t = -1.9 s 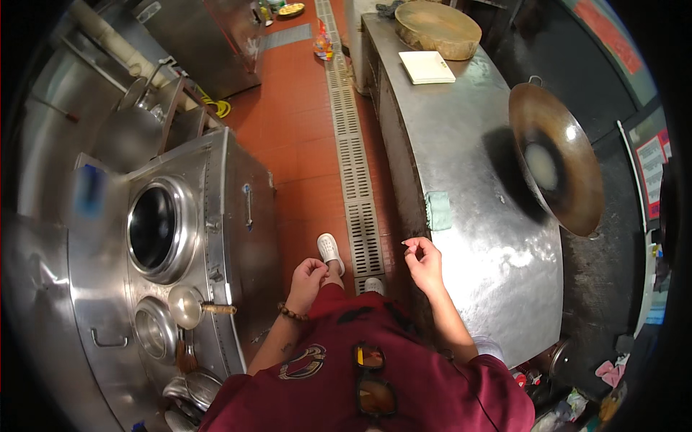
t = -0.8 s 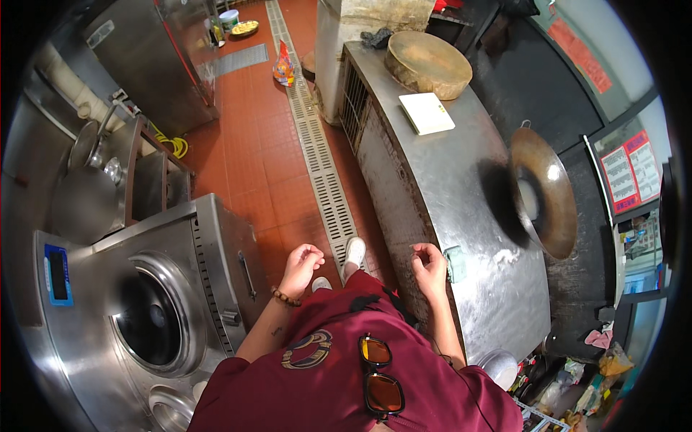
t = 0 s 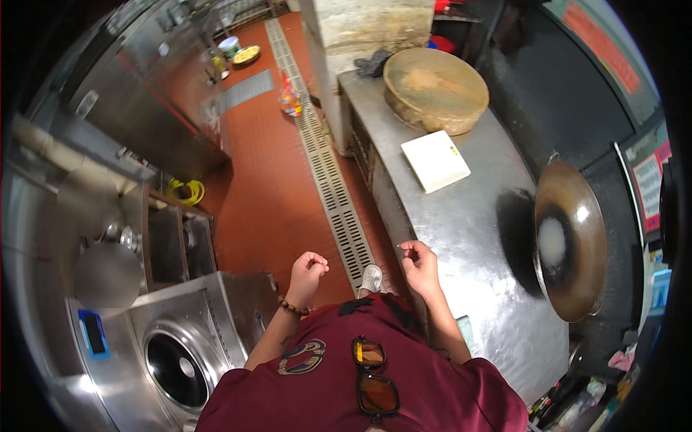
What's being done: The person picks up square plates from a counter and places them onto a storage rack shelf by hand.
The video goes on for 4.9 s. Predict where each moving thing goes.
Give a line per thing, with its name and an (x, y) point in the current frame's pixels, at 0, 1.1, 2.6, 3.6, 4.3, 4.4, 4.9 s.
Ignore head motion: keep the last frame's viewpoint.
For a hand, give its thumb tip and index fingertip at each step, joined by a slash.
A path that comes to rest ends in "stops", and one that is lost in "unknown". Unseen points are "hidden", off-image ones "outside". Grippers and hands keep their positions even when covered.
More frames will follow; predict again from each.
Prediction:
cream square plate: (436, 161) (436, 161) (436, 165) (432, 177) (442, 265) (444, 281) (427, 363)
left hand: (321, 265)/(320, 264) (405, 171)/(402, 170) (402, 161)/(403, 158) (399, 169)/(407, 169) (416, 234)/(422, 232) (418, 246)/(424, 245) (422, 320)/(431, 320)
right hand: (409, 258)/(403, 248) (449, 243)/(449, 238) (432, 207)/(430, 209) (420, 222)/(430, 222) (415, 293)/(422, 299) (412, 304)/(418, 313) (388, 362)/(390, 368)

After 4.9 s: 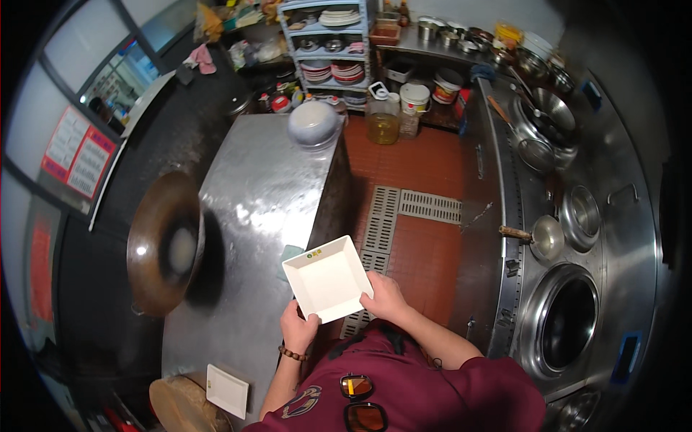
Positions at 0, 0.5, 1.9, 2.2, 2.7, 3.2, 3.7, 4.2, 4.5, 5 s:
cream square plate: (328, 280) (392, 240) (400, 138) (396, 120) (403, 81) (406, 73) (399, 64) (370, 52) (355, 52) (347, 40)
left hand: (311, 314)/(306, 306) (360, 273)/(355, 261) (377, 167)/(376, 164) (378, 149)/(374, 147) (389, 113)/(382, 112) (390, 104)/(384, 101) (389, 91)/(384, 90) (365, 80)/(361, 79) (352, 80)/(349, 80) (346, 69)/(341, 70)
right hand: (364, 295)/(367, 284) (416, 266)/(422, 254) (427, 172)/(432, 166) (422, 151)/(425, 147) (426, 110)/(425, 104) (427, 100)/(425, 94) (424, 89)/(423, 85) (397, 70)/(397, 67) (383, 68)/(381, 65) (373, 57)/(370, 55)

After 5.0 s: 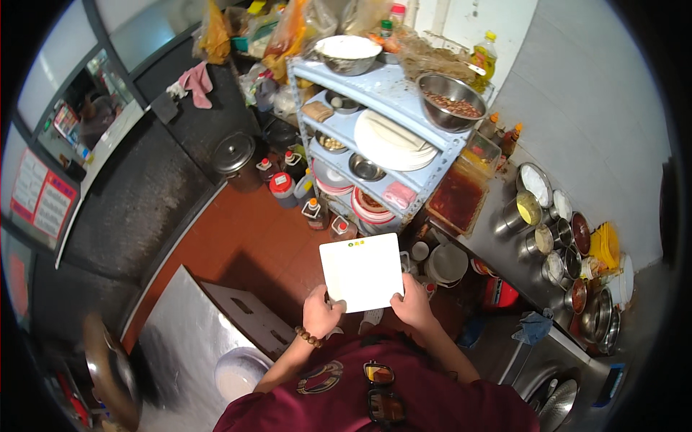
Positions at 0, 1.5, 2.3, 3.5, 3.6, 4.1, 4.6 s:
cream square plate: (362, 272) (385, 153) (390, 130) (416, 146) (416, 146) (416, 146) hidden
left hand: (339, 302)/(333, 293) (348, 172)/(357, 162) (357, 139)/(366, 133) (413, 248)/(413, 247) (424, 262)/(424, 262) (456, 342)/(455, 340) (452, 393)/(453, 393)
right hand: (397, 294)/(399, 281) (409, 203)/(417, 186) (415, 173)/(421, 162) (434, 317)/(442, 307) (437, 334)/(445, 324) (429, 401)/(439, 397) outside

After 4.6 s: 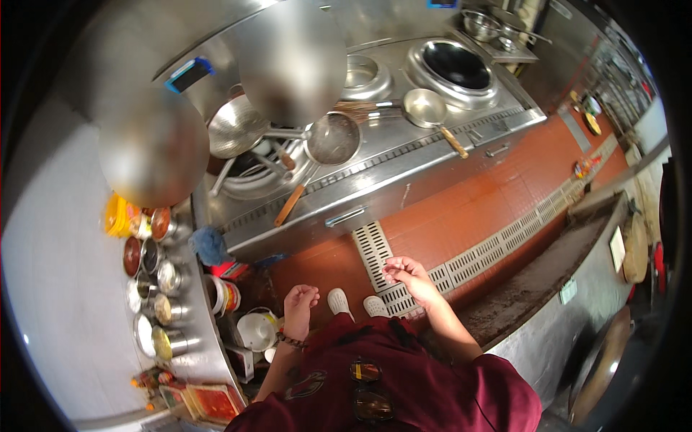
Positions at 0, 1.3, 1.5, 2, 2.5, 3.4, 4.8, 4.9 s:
left hand: (311, 290)/(310, 290) (391, 245)/(391, 244) (400, 242)/(401, 241) (459, 231)/(460, 232) (482, 219)/(485, 218) (531, 182)/(533, 181) (566, 168)/(568, 167) (567, 167)/(569, 167)
right hand: (392, 271)/(387, 263) (444, 336)/(448, 330) (461, 323)/(464, 318) (509, 310)/(511, 305) (527, 304)/(528, 299) (564, 265)/(562, 263) (594, 236)/(593, 234) (594, 236)/(594, 234)

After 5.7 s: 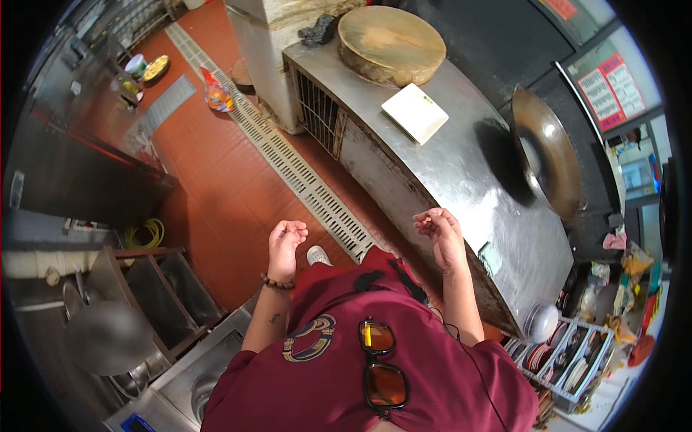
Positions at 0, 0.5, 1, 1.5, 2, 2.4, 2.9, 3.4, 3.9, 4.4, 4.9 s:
cream square plate: (415, 113) (415, 113) (415, 113) (415, 113) (415, 113) (415, 113) (414, 118) (415, 118) (413, 128) (416, 164) (424, 212)
left hand: (295, 232)/(295, 230) (293, 210)/(296, 209) (305, 179)/(307, 178) (359, 139)/(364, 140) (380, 134)/(382, 132) (377, 118)/(378, 116) (377, 121)/(376, 117) (379, 122)/(380, 118) (376, 132)/(377, 133) (380, 155)/(383, 154) (393, 187)/(398, 187)
right hand: (433, 215)/(428, 217) (429, 217)/(427, 215) (422, 168)/(419, 170) (450, 185)/(449, 185) (445, 195)/(444, 191) (427, 161)/(426, 160) (422, 159)/(420, 159) (421, 159)/(421, 160) (420, 166)/(424, 170) (403, 204)/(405, 211) (397, 244)/(399, 251)

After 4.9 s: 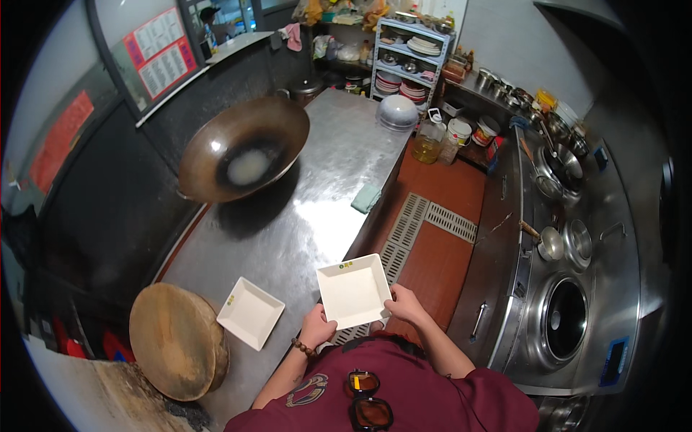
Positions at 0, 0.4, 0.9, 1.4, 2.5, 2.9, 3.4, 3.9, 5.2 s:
cream square plate: (355, 292) (381, 269) (423, 245) (442, 237) (464, 178) (463, 170) (473, 143) (473, 133) (452, 99)
left hand: (333, 321)/(328, 315) (356, 297)/(350, 291) (394, 267)/(387, 261) (413, 254)/(406, 248) (439, 188)/(437, 184) (440, 179)/(437, 176) (455, 155)/(450, 150) (456, 144)/(452, 141) (438, 113)/(436, 111)
right hand: (386, 302)/(388, 296) (408, 284)/(408, 277) (440, 269)/(441, 265) (455, 265)/(456, 261) (472, 210)/(474, 209) (471, 199)/(472, 196) (483, 168)/(482, 165) (485, 154)/(483, 151) (468, 120)/(465, 116)

